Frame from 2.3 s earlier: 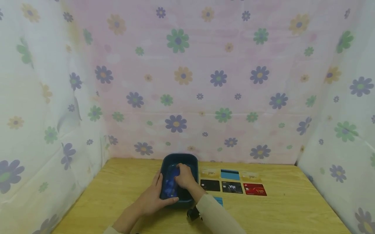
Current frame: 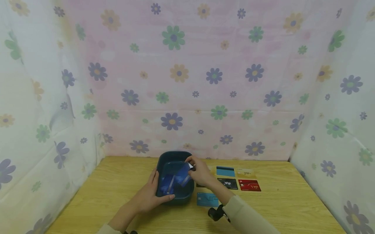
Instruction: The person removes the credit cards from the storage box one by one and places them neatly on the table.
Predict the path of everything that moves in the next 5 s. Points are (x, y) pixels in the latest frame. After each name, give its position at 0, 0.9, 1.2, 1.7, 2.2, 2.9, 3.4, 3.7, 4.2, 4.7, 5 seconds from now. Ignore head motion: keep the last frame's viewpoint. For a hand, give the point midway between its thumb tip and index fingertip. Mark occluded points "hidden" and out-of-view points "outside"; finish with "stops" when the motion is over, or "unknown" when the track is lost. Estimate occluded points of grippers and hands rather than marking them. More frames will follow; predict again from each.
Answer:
dark blue card with pale stripe: (185, 174) (192, 174) (195, 174) (199, 176) (202, 176) (210, 178) (219, 181) (222, 185) (229, 194) (232, 199) (232, 200)
right hand: (183, 167) (192, 170) (194, 171) (198, 173) (203, 173) (212, 174) (220, 178) (223, 182) (230, 190) (231, 196) (230, 198)

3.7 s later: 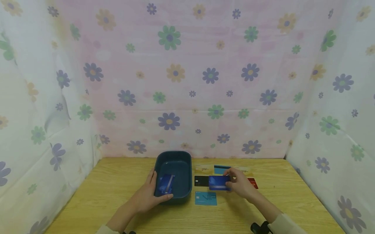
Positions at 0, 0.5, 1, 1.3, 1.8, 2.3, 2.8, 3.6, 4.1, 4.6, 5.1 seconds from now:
dark blue card with pale stripe: (219, 183) (226, 192) (229, 197) stops
right hand: (221, 181) (227, 189) (229, 194) (227, 196) (227, 196) (228, 197) (228, 197) (210, 184) (191, 182) (179, 177) (171, 176)

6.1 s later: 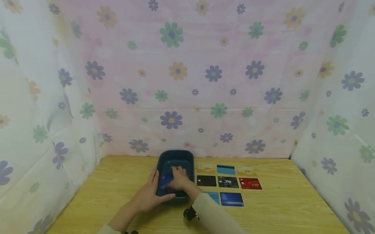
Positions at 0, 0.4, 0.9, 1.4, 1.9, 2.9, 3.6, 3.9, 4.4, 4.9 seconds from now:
dark blue card with pale stripe: (168, 181) (167, 181) (167, 181) (168, 181) (169, 179) (170, 176) (184, 173) (187, 173) (193, 172) (199, 174)
right hand: (164, 176) (164, 178) (165, 182) (165, 179) (165, 176) (171, 168) (185, 166) (189, 165) (193, 166) (200, 171)

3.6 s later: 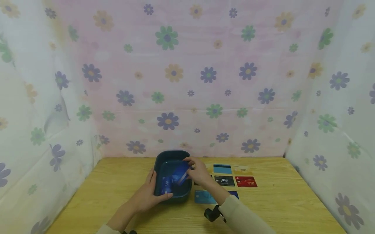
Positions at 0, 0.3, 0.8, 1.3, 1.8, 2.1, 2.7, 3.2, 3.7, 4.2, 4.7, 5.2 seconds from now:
dark blue card with pale stripe: (181, 173) (185, 173) (190, 172) (196, 173) (202, 174) (209, 175) (225, 180) (233, 182) (246, 189) (253, 195) stops
right hand: (181, 166) (185, 165) (190, 166) (197, 171) (204, 172) (211, 172) (226, 177) (236, 180) (246, 186) (254, 191) (250, 192) (249, 194)

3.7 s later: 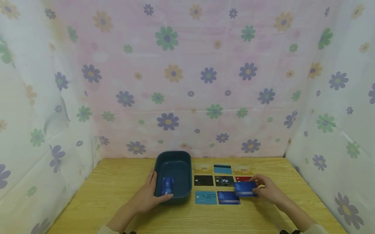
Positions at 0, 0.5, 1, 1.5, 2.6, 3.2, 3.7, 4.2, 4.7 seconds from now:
dark blue card with pale stripe: (246, 189) (253, 195) stops
right hand: (247, 186) (254, 191) (250, 192) (250, 194) (214, 181) (192, 177) (180, 178) (169, 179) (163, 179)

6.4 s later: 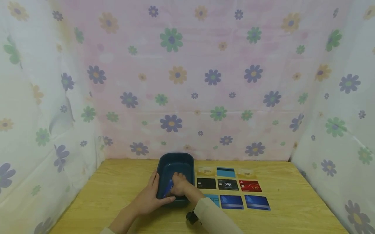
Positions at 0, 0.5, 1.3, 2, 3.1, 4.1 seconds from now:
dark blue VIP card: (168, 188) (169, 187) (173, 187) (187, 183) (208, 192) (211, 221)
right hand: (166, 184) (167, 182) (173, 182) (188, 176) (210, 190) (212, 219)

